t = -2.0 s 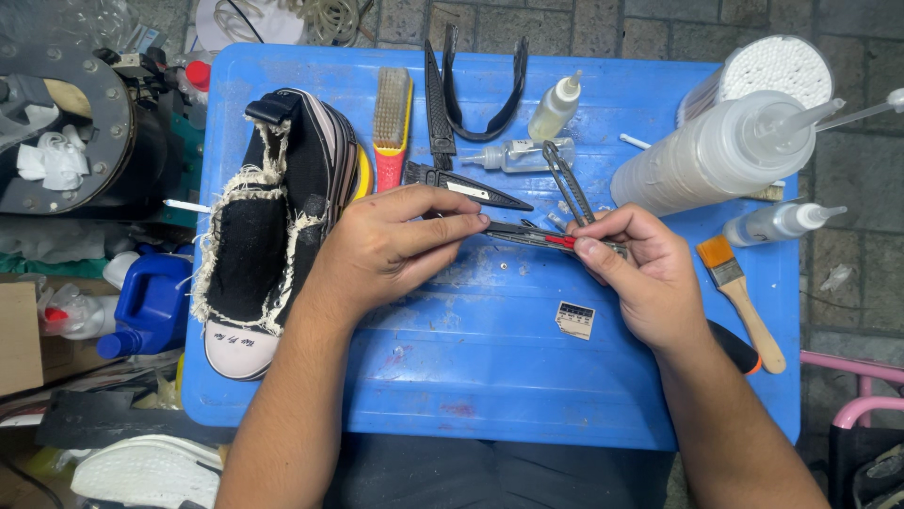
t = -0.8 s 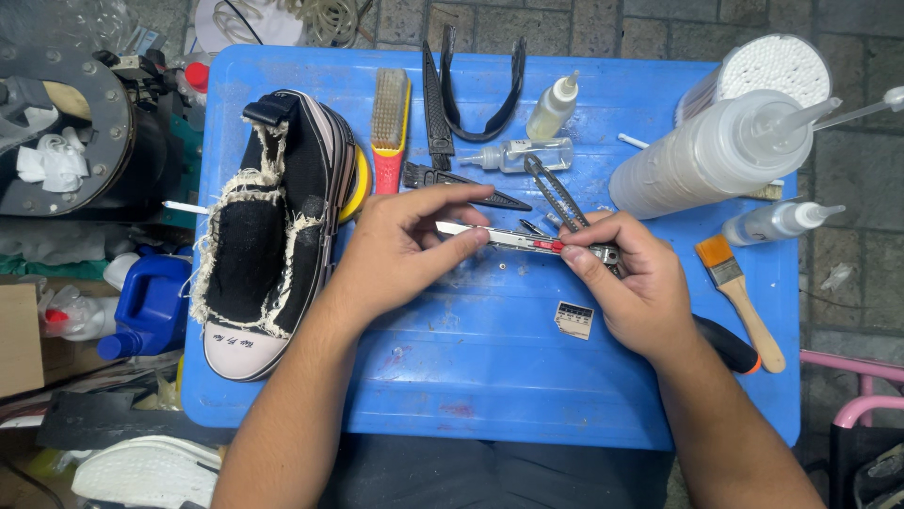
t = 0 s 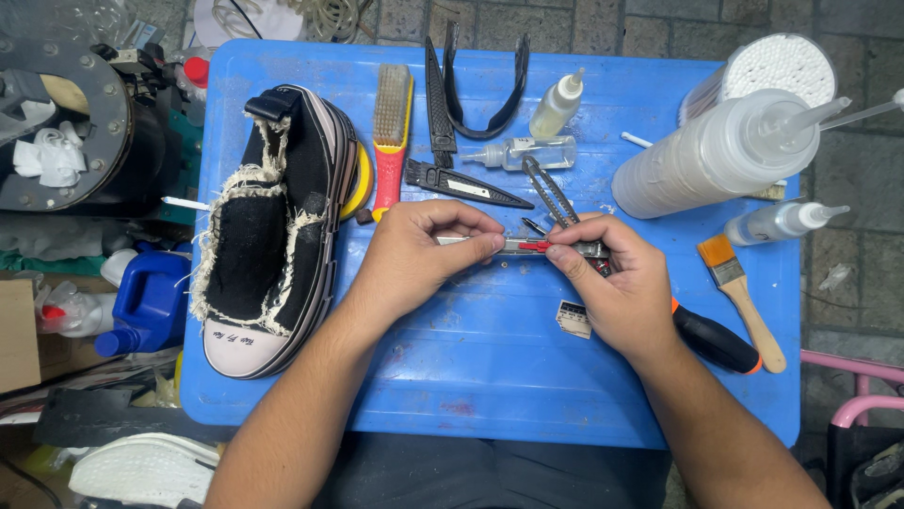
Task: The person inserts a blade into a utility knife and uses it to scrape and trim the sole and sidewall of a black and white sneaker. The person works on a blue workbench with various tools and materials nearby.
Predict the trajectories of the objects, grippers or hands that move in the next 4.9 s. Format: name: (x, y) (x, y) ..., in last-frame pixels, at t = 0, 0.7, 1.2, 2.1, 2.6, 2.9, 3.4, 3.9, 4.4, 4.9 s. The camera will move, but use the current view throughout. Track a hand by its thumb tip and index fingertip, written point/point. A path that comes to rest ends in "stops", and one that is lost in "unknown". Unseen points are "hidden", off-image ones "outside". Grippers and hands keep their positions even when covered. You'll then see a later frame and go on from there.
grey utility knife handle shell: (562, 209) (560, 209) (557, 211) (539, 223) (531, 229) (525, 238) (546, 219) (554, 219) (536, 232) (541, 232)
metal knife blade track with blade: (511, 245) (509, 248) (504, 255) (501, 261) (498, 261) (494, 263) (496, 269) (498, 272) (518, 282) (518, 282)
small red plastic knife slider: (534, 246) (525, 248) (522, 253) (522, 260) (520, 261) (523, 260) (549, 252) (541, 255) (541, 261) (544, 264)
left hand: (496, 243)/(498, 232) (497, 243)/(501, 237) (484, 251)/(495, 240) (477, 258)/(494, 246) (474, 258)/(494, 246) (474, 257)/(490, 249) (461, 264)/(473, 251) (469, 255)/(478, 237) (514, 260)/(518, 248) (527, 262)/(511, 263)
right hand: (552, 254)/(556, 241) (544, 256)/(550, 245) (538, 261)/(547, 245) (540, 262)/(540, 247) (538, 266)/(530, 253) (538, 264)/(536, 250) (566, 238)/(563, 242) (559, 246)/(564, 249) (537, 273)/(542, 256) (534, 269)/(541, 253)

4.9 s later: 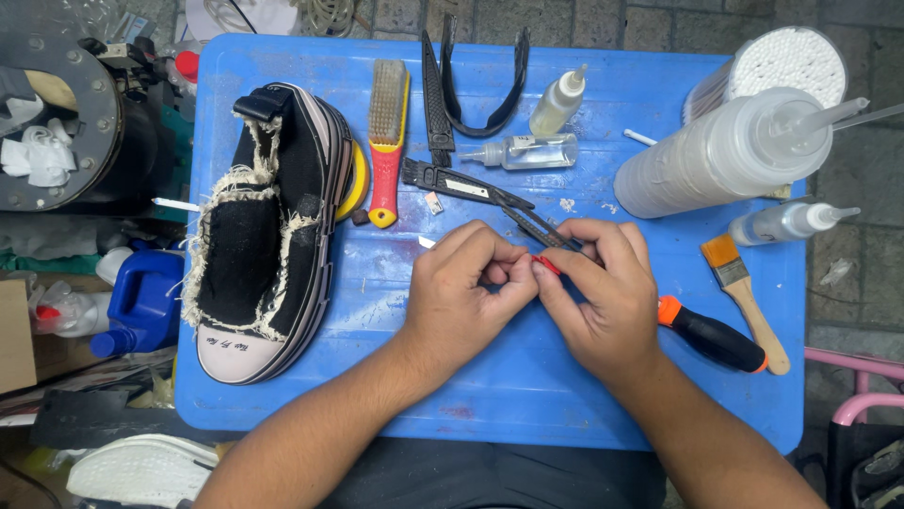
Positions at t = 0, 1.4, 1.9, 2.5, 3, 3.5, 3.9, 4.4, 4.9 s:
grey utility knife handle shell: (544, 232) (544, 237) (538, 234) (529, 247) (522, 255) (524, 248) (523, 247) (519, 248) (546, 241)
metal knife blade track with blade: (519, 283) (519, 283) (519, 283) (481, 266) (479, 261) (473, 260) (469, 260) (476, 265) (494, 285)
small red plastic knife slider: (547, 264) (551, 270) (544, 264) (508, 271) (498, 271) (500, 271) (496, 268) (501, 269) (513, 285)
left hand: (528, 263)/(512, 263) (529, 273)/(534, 262) (517, 273)/(523, 254) (459, 253)/(456, 235) (456, 255)/(454, 240) (452, 265)/(453, 242) (450, 265)/(451, 247) (454, 277)/(454, 256) (466, 291)/(457, 261)
right hand: (536, 270)/(544, 253) (539, 278)/(543, 258) (536, 274)/(539, 255) (516, 284)/(524, 268) (507, 283)/(514, 273) (509, 285)/(511, 263) (512, 285)/(513, 272) (518, 283)/(524, 270) (563, 259)/(562, 230)

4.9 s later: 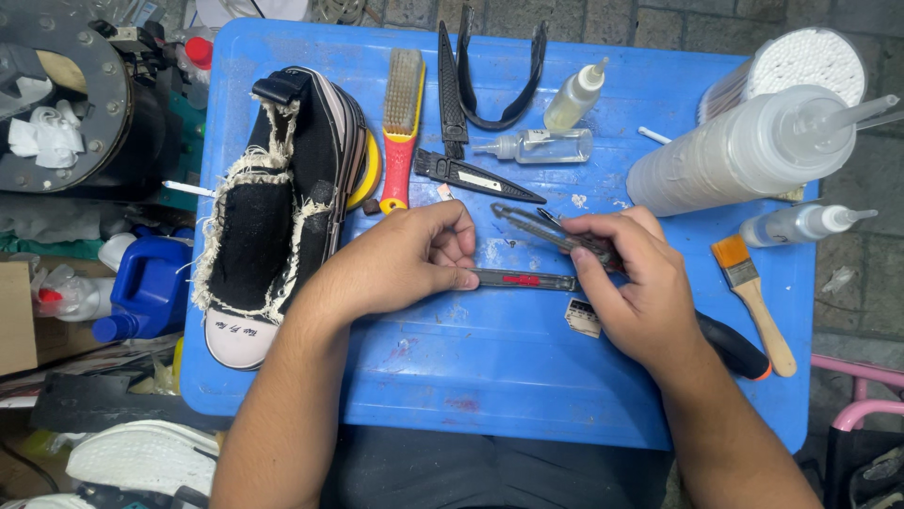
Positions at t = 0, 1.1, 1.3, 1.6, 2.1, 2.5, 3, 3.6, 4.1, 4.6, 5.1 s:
grey utility knife handle shell: (557, 236) (508, 278) (530, 264) (508, 277) (500, 277) (499, 276) (497, 276) (511, 271) (517, 247) (531, 238) (511, 202)
metal knife blade track with blade: (501, 280) (467, 273) (491, 277) hidden hidden hidden hidden hidden hidden hidden hidden
left hand: (475, 284)/(466, 255) (452, 245)/(476, 235) (451, 244)/(475, 235) (451, 245)/(476, 237) (457, 254)/(474, 239) (466, 270)/(476, 246) (469, 277)/(482, 260) (464, 270)/(477, 258) (490, 270)/(498, 235) (496, 251)/(502, 218) (499, 229)/(513, 196)
right hand: (572, 255)/(573, 225) (533, 289)/(525, 271) (537, 287)/(536, 258) (526, 293)/(521, 268) (524, 294)/(513, 272) (527, 294)/(514, 273) (527, 294)/(510, 273) (535, 290)/(539, 252) (564, 264)/(571, 224) (580, 260)/(594, 241) (544, 276)/(547, 249)

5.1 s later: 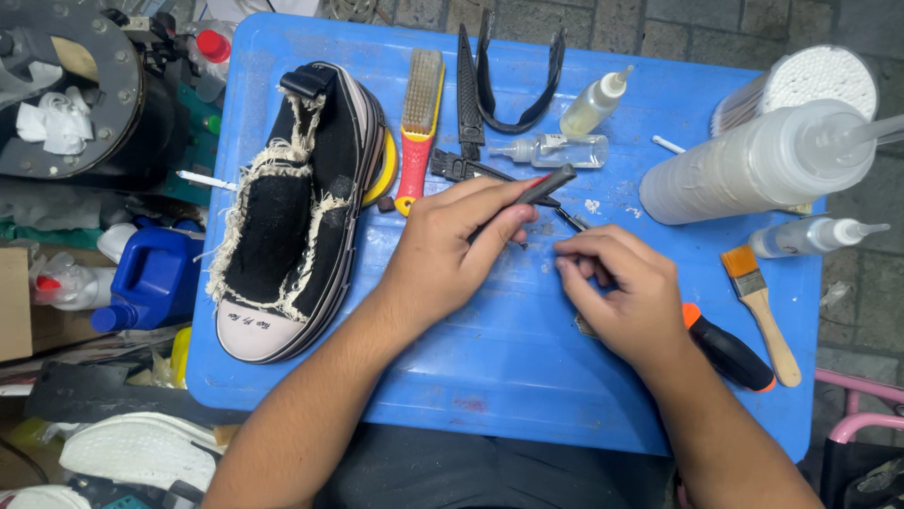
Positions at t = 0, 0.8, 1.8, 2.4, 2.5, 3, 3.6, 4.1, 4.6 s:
grey utility knife handle shell: (537, 192) (538, 199) (554, 243) stops
left hand: (524, 218)/(539, 186) (531, 217)/(545, 172) (558, 256)/(572, 214) (557, 258)/(572, 215) (558, 259)/(572, 213) (560, 258)/(571, 210) (570, 260)/(578, 204) (568, 263)/(578, 202) (559, 258)/(571, 205)
right hand: (561, 268)/(565, 241) (540, 265)/(551, 250) (591, 232)/(598, 219) (598, 231)/(596, 214) (597, 231)/(595, 214) (595, 228)/(598, 216) (594, 220)/(596, 212) (594, 222)/(597, 211) (591, 226)/(598, 212)

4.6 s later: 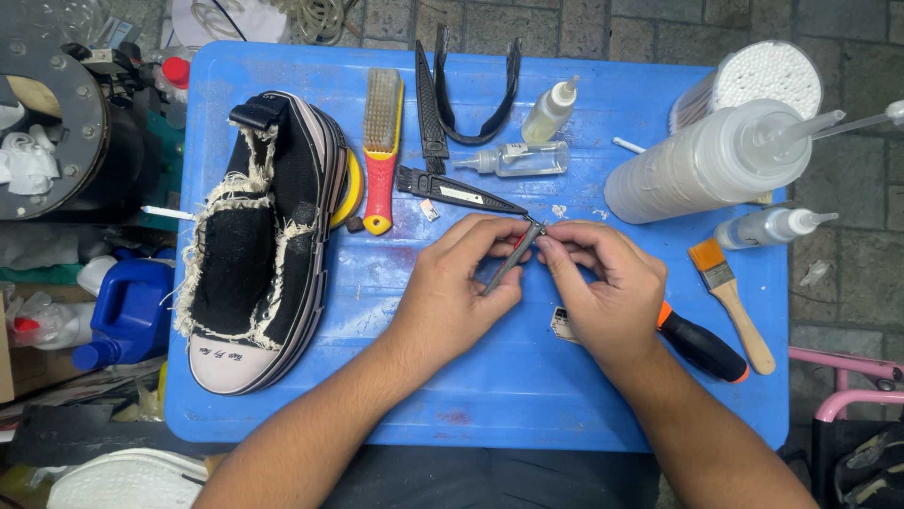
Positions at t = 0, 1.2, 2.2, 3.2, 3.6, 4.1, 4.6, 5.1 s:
right hand: (547, 242)/(553, 227) (550, 248)/(550, 232) (542, 252)/(543, 240) (552, 254)/(552, 239) (560, 253)/(571, 240) (555, 251)/(555, 233) stops

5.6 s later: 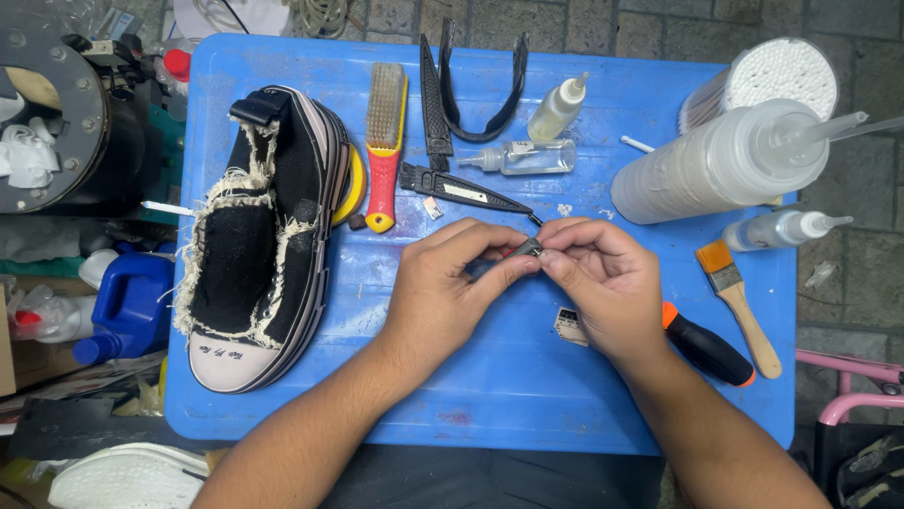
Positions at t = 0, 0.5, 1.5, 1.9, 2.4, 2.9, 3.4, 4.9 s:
grey utility knife handle shell: (514, 256) (502, 263) (503, 262) (505, 262) (505, 260) (503, 261) (505, 261) (476, 225)
screwdriver with black and orange handle: (688, 338) (688, 338) (688, 338) (688, 338) (688, 338) (688, 338) (688, 338) (667, 322)
left hand: (532, 267)/(523, 242) (533, 272)/(527, 245) (524, 269)/(528, 233) (527, 266)/(525, 231) (526, 264)/(524, 232) (528, 265)/(524, 238) (530, 265)/(527, 240) (496, 223)/(487, 201)
right hand: (552, 261)/(553, 243) (554, 265)/(554, 250) (546, 259)/(548, 241) (541, 256)/(544, 240) (547, 258)/(548, 240) (551, 259)/(561, 253) (553, 258)/(563, 252) (584, 281)/(592, 265)

